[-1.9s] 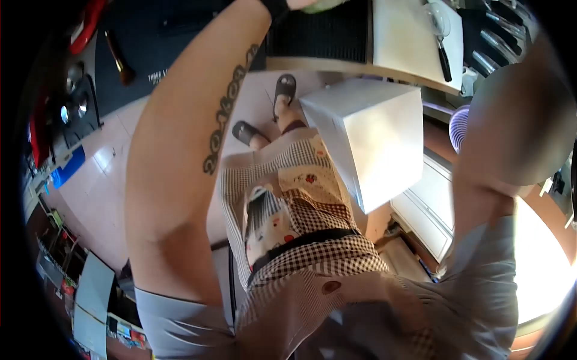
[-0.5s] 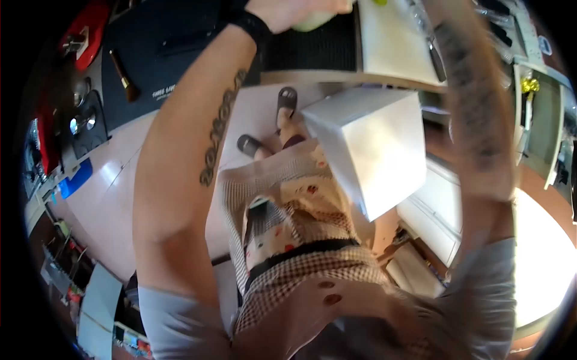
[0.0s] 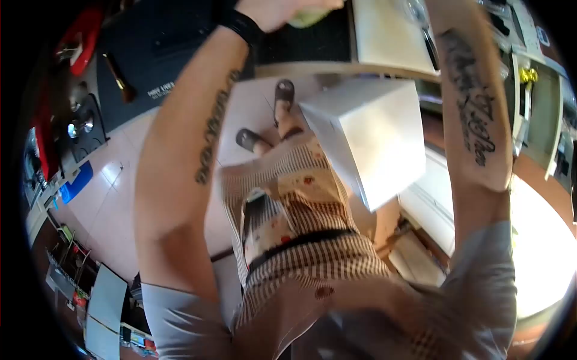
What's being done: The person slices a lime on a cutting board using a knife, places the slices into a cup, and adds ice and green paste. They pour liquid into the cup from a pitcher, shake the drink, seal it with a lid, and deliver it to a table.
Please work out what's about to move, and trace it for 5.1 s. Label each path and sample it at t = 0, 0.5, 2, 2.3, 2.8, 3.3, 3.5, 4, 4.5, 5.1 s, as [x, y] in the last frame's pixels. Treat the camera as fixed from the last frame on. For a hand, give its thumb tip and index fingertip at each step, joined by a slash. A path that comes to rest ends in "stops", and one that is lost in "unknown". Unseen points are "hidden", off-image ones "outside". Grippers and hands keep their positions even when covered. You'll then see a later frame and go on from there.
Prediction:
clear plastic cup with lime and ice: [309, 13] hidden outside [350, 83] [267, 116] [126, 249] [118, 277] [114, 307] [118, 331] [124, 332]
clear plastic dome lid: hidden hidden hidden [383, 52] [401, 40] hidden hidden hidden hidden hidden

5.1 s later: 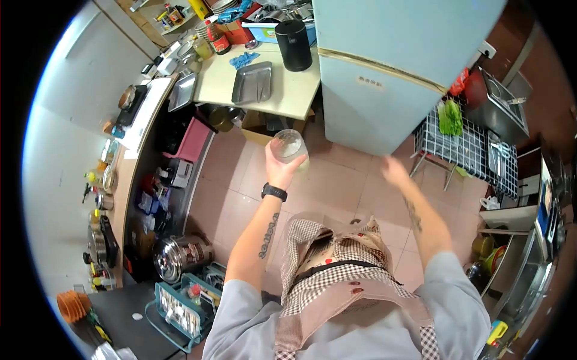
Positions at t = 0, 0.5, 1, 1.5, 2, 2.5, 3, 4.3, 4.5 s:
clear plastic cup with lime and ice: [289, 148] [291, 77] stops
pale blue lower fridge door: [372, 106] [392, 111] [394, 162] [413, 218] [413, 218] [413, 197] [405, 174] stops
black tub with green grape label: hidden hidden hidden [358, 69] [356, 68] [360, 84] [317, 88] [191, 66] [184, 74]
round black tub lid: hidden hidden hidden [356, 63] [358, 73] [360, 84] [327, 104] [209, 65] [200, 72]
left hand: [303, 156]/[277, 139] [295, 85]/[277, 72] [299, 139]/[301, 135] [362, 99]/[360, 97] [352, 58]/[344, 59] [349, 89]/[346, 89] [306, 123]/[304, 110] [197, 89]/[211, 85] [191, 94]/[203, 90]
right hand: [383, 172]/[386, 164] [323, 67]/[330, 55] [346, 131]/[360, 123] [427, 204]/[444, 215] [432, 208]/[449, 212] [424, 184]/[442, 185] [320, 113]/[343, 104] [206, 76]/[215, 60] [200, 81]/[204, 68]

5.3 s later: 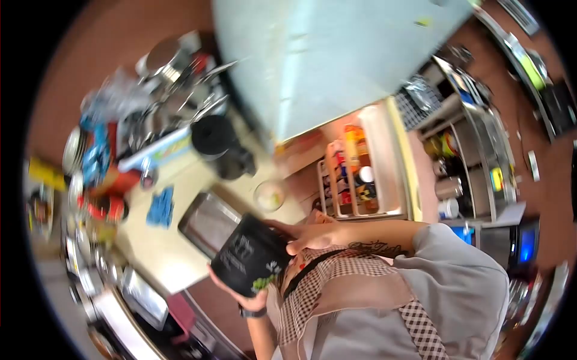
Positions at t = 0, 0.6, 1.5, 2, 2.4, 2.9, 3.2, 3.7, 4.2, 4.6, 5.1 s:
black tub with green grape label: [252, 256] [350, 257] [383, 255] [380, 261] [363, 273] [213, 345] [205, 328] [225, 321] [299, 289] [315, 260] [268, 208]
round black tub lid: [280, 245] [339, 263] [354, 268] [354, 270] [364, 264] [236, 243] [178, 254] stops
left hand: [265, 281]/[209, 265] [306, 291]/[293, 239] [335, 292]/[325, 235] [332, 301]/[318, 240] [341, 308]/[318, 241] [258, 345]/[213, 325] [241, 323]/[204, 329] [262, 328]/[215, 298] [287, 318]/[268, 268] [283, 286]/[271, 244] [198, 198]/[223, 191]
right hand: [287, 254]/[256, 222] [332, 263]/[324, 230] [335, 249]/[345, 236] [328, 255]/[346, 243] [359, 260]/[369, 228] [244, 244]/[232, 239] [188, 256]/[184, 254] [231, 299]/[229, 298] [322, 265]/[324, 263] [337, 229]/[338, 224] [314, 192]/[316, 190]

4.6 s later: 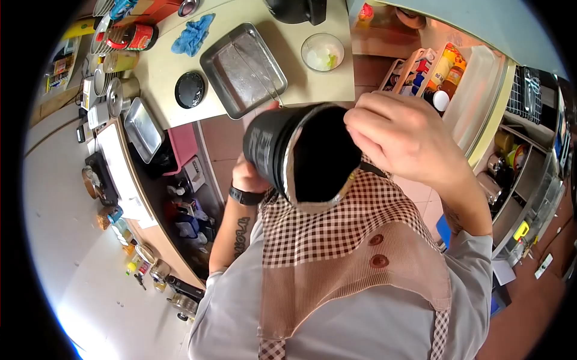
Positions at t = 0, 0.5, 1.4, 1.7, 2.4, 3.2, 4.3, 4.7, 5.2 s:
black tub with green grape label: [302, 155] [273, 60] [292, 31] [295, 32] [288, 36] [281, 37] [278, 34] [274, 36] [268, 43]
long black spoon: hidden hidden hidden hidden hidden [350, 57] [348, 50] [363, 63] [372, 45]
left hand: [246, 166]/[274, 104] [199, 23]/[242, 22] outside/[280, 0] outside outside/[272, 6] outside/[266, 6] outside/[263, 2] outside/[254, 2] [223, 7]/[248, 14]
right hand: [360, 133]/[366, 126] [359, 64]/[363, 61] [351, 56]/[352, 54] [339, 79]/[336, 70] [334, 78]/[331, 74] [355, 70]/[355, 64] [355, 65]/[356, 56] [378, 79]/[380, 74] [385, 60]/[388, 54]

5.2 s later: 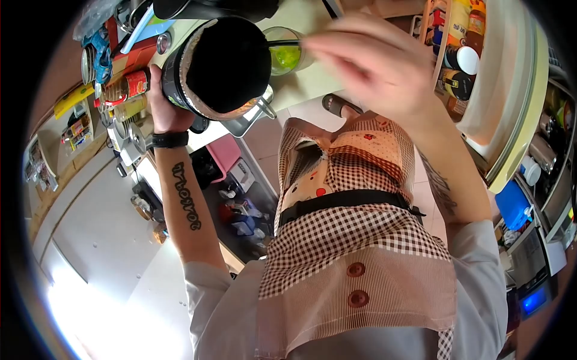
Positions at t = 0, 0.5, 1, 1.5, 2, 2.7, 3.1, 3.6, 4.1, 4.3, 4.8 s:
black tub with green grape label: [219, 69] [207, 83] [211, 79] [222, 67] [217, 65] [205, 66] [204, 93] [217, 158] [236, 157] [240, 146] [232, 168]
long black spoon: [282, 42] [281, 49] [280, 55] [280, 60] [280, 57] [290, 54] [275, 43] [312, 33] [315, 35] [225, 112] [201, 192]
left hand: [151, 68]/[184, 52] [147, 71]/[195, 47] [149, 63]/[187, 47] [156, 50]/[185, 41] [156, 53]/[178, 43] [140, 67]/[168, 55] [157, 122]/[173, 92] [199, 166]/[209, 141] [211, 168]/[219, 141] [213, 161]/[218, 136] [222, 183]/[220, 160]
right hand: [320, 51]/[315, 43] [237, 88]/[251, 88] [248, 88]/[261, 87] [309, 74]/[302, 65] [325, 73]/[314, 60] [322, 64]/[311, 54] [309, 36]/[303, 30] [349, 24]/[342, 22] [351, 25]/[341, 22] [242, 97]/[230, 95] [187, 177]/[182, 167]

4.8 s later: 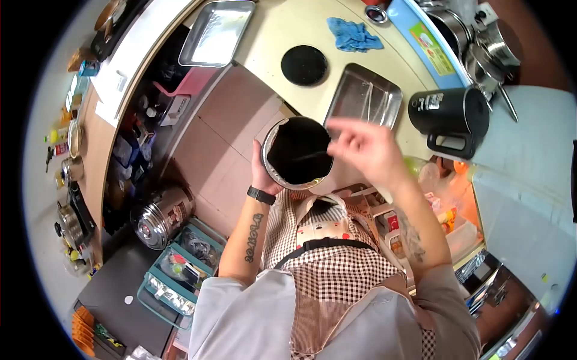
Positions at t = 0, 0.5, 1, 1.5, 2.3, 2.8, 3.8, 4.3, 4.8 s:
clear plastic cup with lime and ice: [418, 170] [418, 170] [418, 170] [418, 170] [431, 178] [358, 282] outside outside hidden
pale blue lower fridge door: [397, 243] [397, 243] [397, 243] [397, 243] [445, 250] [445, 232] hidden hidden hidden
black tub with green grape label: [298, 153] [274, 144] [276, 91] [300, 15] [301, 18] [301, 18] hidden hidden hidden
round black tub lid: [304, 66] [312, 63] [324, 55] [330, 55] [330, 55] [330, 55] hidden hidden hidden
left hand: [256, 139]/[290, 129] [234, 144]/[263, 127] [238, 103]/[267, 91] [278, 34]/[282, 32] [431, 196]/[441, 162] [367, 295]/[352, 286] outside outside outside
right hand: [334, 136]/[333, 120] [311, 87]/[311, 87] [328, 72]/[329, 73] [343, 97]/[347, 95] [436, 285]/[426, 275] [414, 252]/[415, 240] [229, 352]/[228, 347] outside outside

